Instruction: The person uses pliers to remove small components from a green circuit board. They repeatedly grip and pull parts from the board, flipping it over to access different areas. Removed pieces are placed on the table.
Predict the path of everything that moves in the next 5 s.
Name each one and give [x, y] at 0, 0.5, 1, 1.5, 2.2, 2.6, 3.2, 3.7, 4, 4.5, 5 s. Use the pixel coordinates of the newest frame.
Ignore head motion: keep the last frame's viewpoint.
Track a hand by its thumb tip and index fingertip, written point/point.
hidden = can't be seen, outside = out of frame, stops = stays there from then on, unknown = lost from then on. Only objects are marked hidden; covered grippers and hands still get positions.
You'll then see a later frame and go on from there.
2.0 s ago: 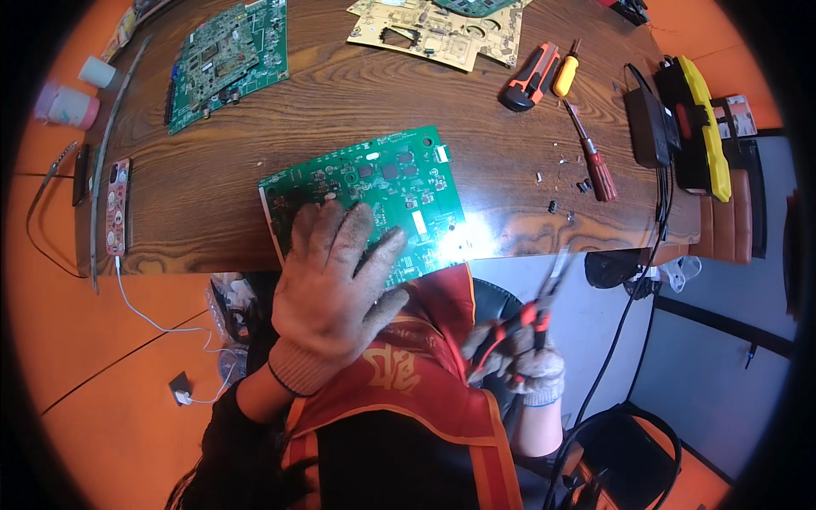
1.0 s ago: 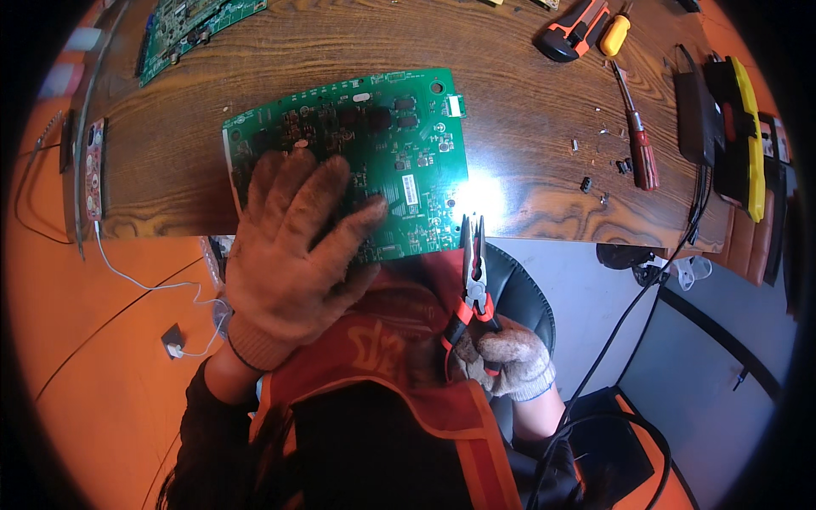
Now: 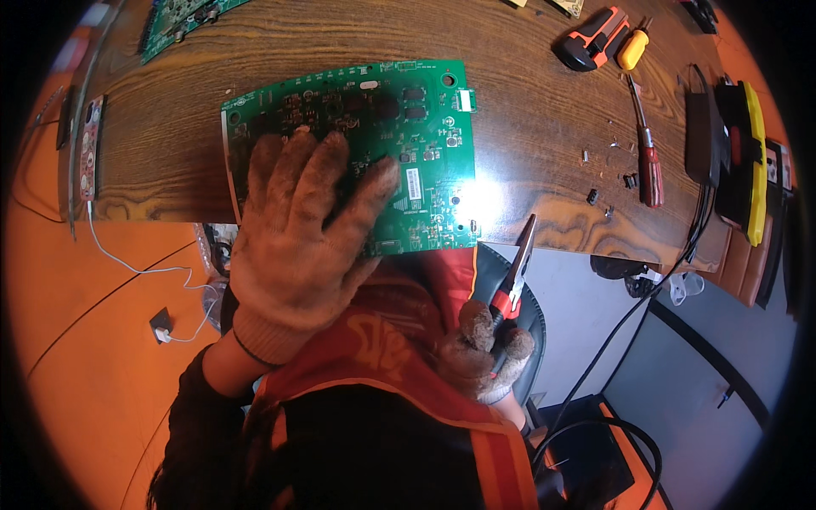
large green circuit board: [352, 158] [352, 157] [351, 158] [368, 152] [360, 149] [357, 145] [355, 157] [339, 156] [317, 152] [255, 134] [258, 144]
red and black needle-nose pliers: [510, 291] [503, 320] [521, 304] [533, 263] [531, 261] [524, 270] [514, 323] [475, 269] [508, 182] [498, 144] [505, 141]
left hand: [352, 251]/[393, 172] [352, 251]/[390, 172] [373, 245]/[399, 171] [396, 274]/[399, 169] [416, 261]/[409, 165] [414, 241]/[411, 152] [398, 272]/[405, 175] [290, 194]/[319, 158] [255, 190]/[302, 141] [185, 291]/[162, 226] [204, 259]/[150, 185]
right hand: [533, 343]/[482, 331] [493, 378]/[461, 327] [506, 360]/[472, 297] [534, 308]/[562, 243] [533, 306]/[553, 254] [523, 302]/[536, 265] [460, 358]/[486, 317] [421, 356]/[411, 270] [461, 257]/[456, 172] [449, 202]/[460, 117] [462, 196]/[469, 118]

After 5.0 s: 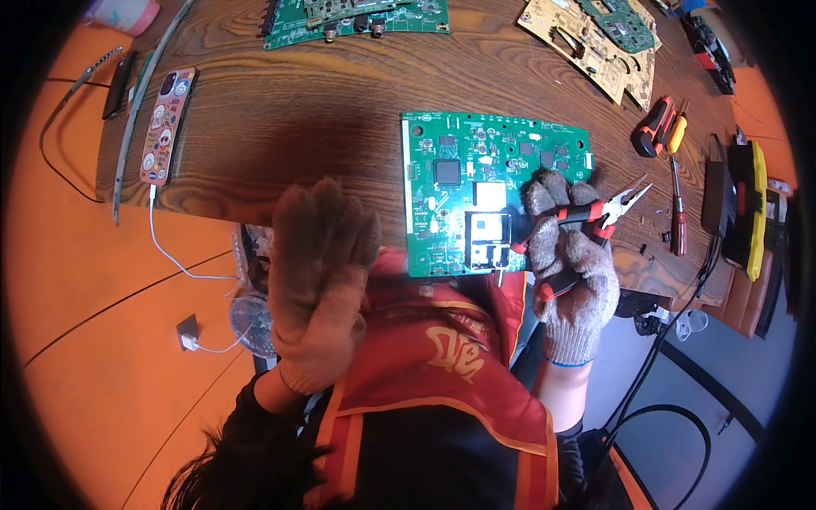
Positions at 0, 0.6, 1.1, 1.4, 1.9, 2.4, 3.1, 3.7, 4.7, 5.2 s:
red and black needle-nose pliers: [607, 212] [667, 258] [622, 296] [613, 302] [630, 300] [612, 311] [546, 333] [488, 346] [515, 361] [590, 346]
left hand: [351, 278]/[289, 187] [262, 225]/[377, 133] [319, 191]/[481, 107] [330, 195]/[485, 112] [369, 215]/[501, 143] [372, 204]/[496, 150] [392, 262]/[402, 266] [409, 270]/[418, 279] [458, 307]/[455, 288] [411, 238]/[424, 248]
right hand: [578, 247]/[580, 189] [641, 297]/[643, 223] [543, 323]/[594, 260] [518, 324]/[560, 273] [574, 294]/[611, 256] [545, 308]/[580, 263] [516, 366]/[516, 318] [478, 384]/[474, 348] [498, 390]/[488, 355] [551, 384]/[556, 331]

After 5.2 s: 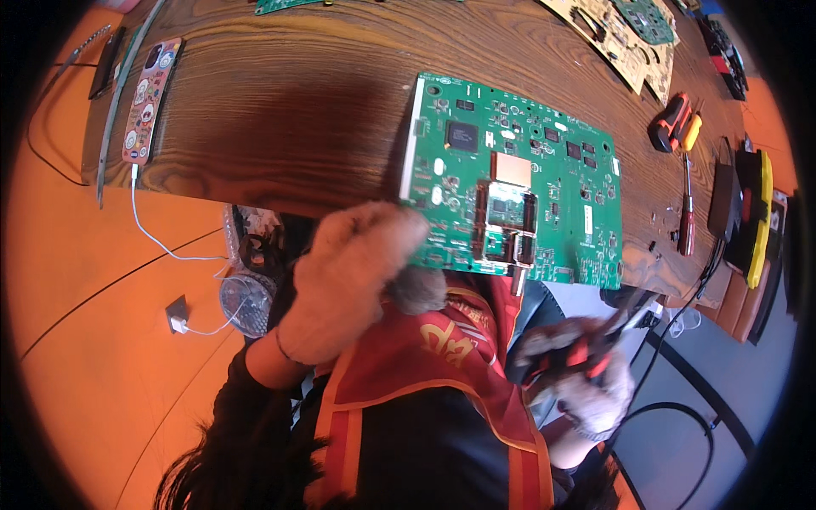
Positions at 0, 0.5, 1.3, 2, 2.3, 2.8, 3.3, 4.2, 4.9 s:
large green circuit board: [522, 182] [544, 178] [573, 317] [571, 291] [504, 101] [582, 128] [622, 225] [574, 122] [574, 119]
red and black needle-nose pliers: [597, 347] [657, 222] [663, 181] stops
red-handled flathead screwdriver: [687, 207] [687, 207] [687, 207] [687, 207] [687, 207] [716, 239] [729, 286] [709, 332] [703, 331]
left hand: [412, 221]/[425, 233] [392, 225]/[403, 212] [450, 223]/[475, 185] [466, 266]/[521, 207] [378, 116]/[390, 79] [476, 186]/[484, 148] [503, 284]/[560, 197] [398, 128]/[436, 99] [403, 107]/[464, 82]
right hand: [553, 384]/[561, 327] [640, 216]/[656, 202] [686, 298]/[681, 239] [660, 281]/[661, 241] [672, 204]/[687, 195] [705, 229]/[719, 225] [714, 287]/[746, 279] [704, 313]/[737, 314] [690, 329]/[732, 318]

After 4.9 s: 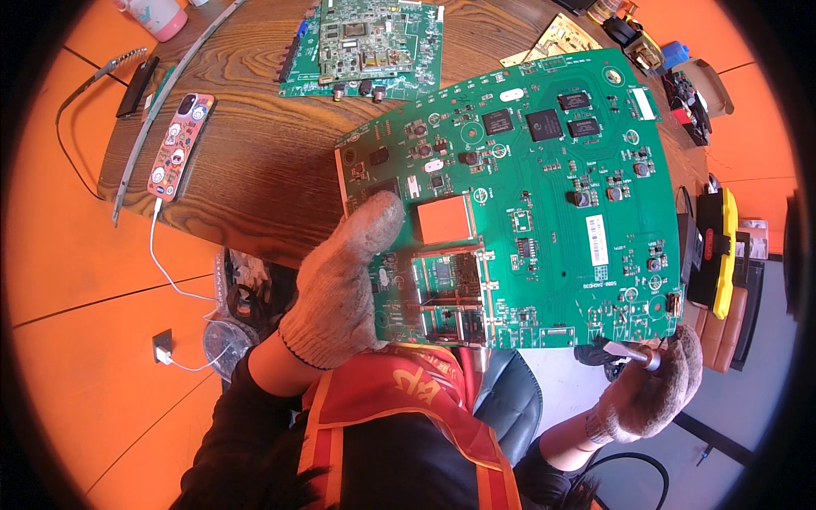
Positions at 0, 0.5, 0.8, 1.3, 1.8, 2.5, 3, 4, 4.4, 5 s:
large green circuit board: [506, 207] [498, 224] [498, 249] [501, 256] [543, 235] [540, 261] [545, 261] [529, 252] [528, 255] [517, 259]
red-handled flathead screwdriver: [649, 360] [640, 338] [591, 305] [580, 293] [618, 335] [596, 337] [597, 350] [590, 343] [586, 346] [584, 350]
left hand: [387, 204]/[431, 181] [416, 217]/[433, 197] [424, 224]/[438, 215] [425, 219]/[435, 220] [483, 284]/[484, 266] [478, 338]/[497, 294] [462, 324]/[482, 271] [376, 229]/[393, 205] [383, 213]/[399, 189] [403, 220]/[433, 208]
right hand: [636, 360]/[673, 342] [632, 331]/[661, 316] [603, 317]/[613, 289] [592, 308]/[599, 279] [602, 349]/[626, 312] [580, 363]/[608, 321] [573, 377]/[607, 331] [577, 365]/[602, 321] [573, 367]/[599, 324] [572, 371]/[597, 327]

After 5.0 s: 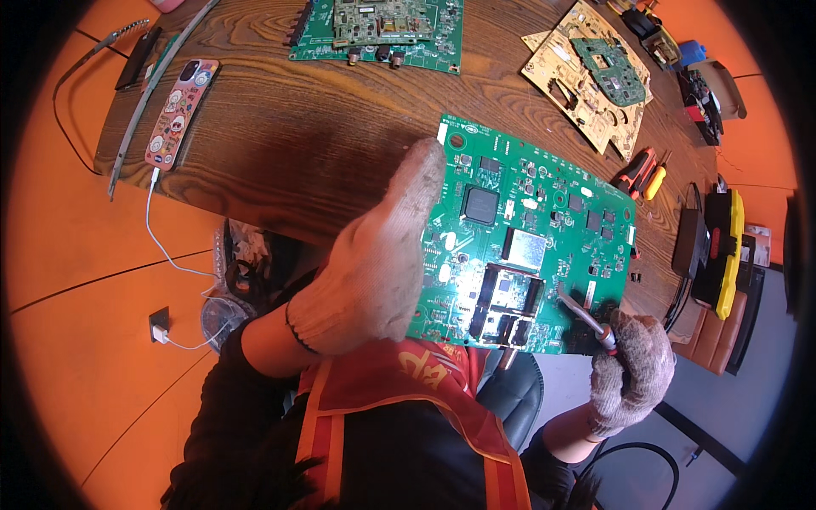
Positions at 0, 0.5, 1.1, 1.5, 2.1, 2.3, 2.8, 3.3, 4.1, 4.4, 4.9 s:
large green circuit board: [535, 238] [532, 241] [540, 248] [539, 268] [534, 277] [525, 296] [519, 316] [496, 233] [452, 236] [453, 239] [454, 242]
red-handled flathead screwdriver: [606, 337] [607, 335] [606, 304] [602, 317] [602, 324] [592, 325] [576, 336] [618, 290] [547, 250] [542, 253] [548, 242]
left hand: [419, 192]/[449, 181] [396, 176]/[437, 178] [443, 200]/[468, 203] [480, 243]/[484, 272] [493, 295]/[492, 279] [469, 326]/[480, 284] [482, 346]/[487, 305] [483, 208]/[494, 187] [482, 155]/[492, 143] [481, 160]/[496, 140] [465, 164]/[492, 140]
right hand: [586, 359]/[614, 315] [581, 360]/[616, 315] [614, 337]/[599, 283] [612, 340]/[589, 299] [595, 354]/[594, 314] [590, 369]/[603, 333] [588, 367]/[598, 336] [596, 316]/[601, 276] [539, 287]/[552, 255] [538, 294]/[542, 258] [551, 303]/[556, 257]

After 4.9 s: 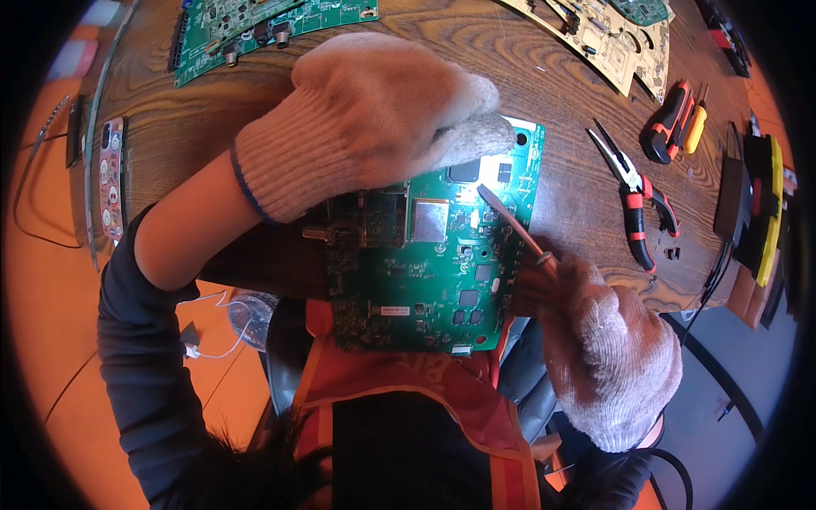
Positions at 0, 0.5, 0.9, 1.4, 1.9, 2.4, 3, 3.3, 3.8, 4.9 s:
large green circuit board: [431, 241] [436, 234] [447, 228] [451, 218] [520, 133] [579, 136] outside [527, 94] [560, 159] [620, 145]
red-handled flathead screwdriver: [546, 261] [532, 259] [557, 262] [621, 266] [693, 229] [697, 233] [697, 233] [697, 233] [697, 233] hidden
left hand: [430, 133]/[463, 92] [427, 127]/[455, 85] [447, 115]/[471, 68] [471, 109]/[461, 83] [381, 44]/[354, 15] [432, 52]/[384, 47] outside [360, 15]/[388, 19] [403, 81]/[416, 94] [397, 112]/[424, 59]
right hand: [560, 316]/[565, 262] [526, 300]/[546, 255] [541, 298]/[554, 253] [592, 280]/[618, 244] [671, 235]/[692, 216] [685, 231]/[713, 222] [616, 229]/[644, 207] [694, 217]/[659, 170] [667, 213]/[643, 181] [705, 211]/[695, 185]

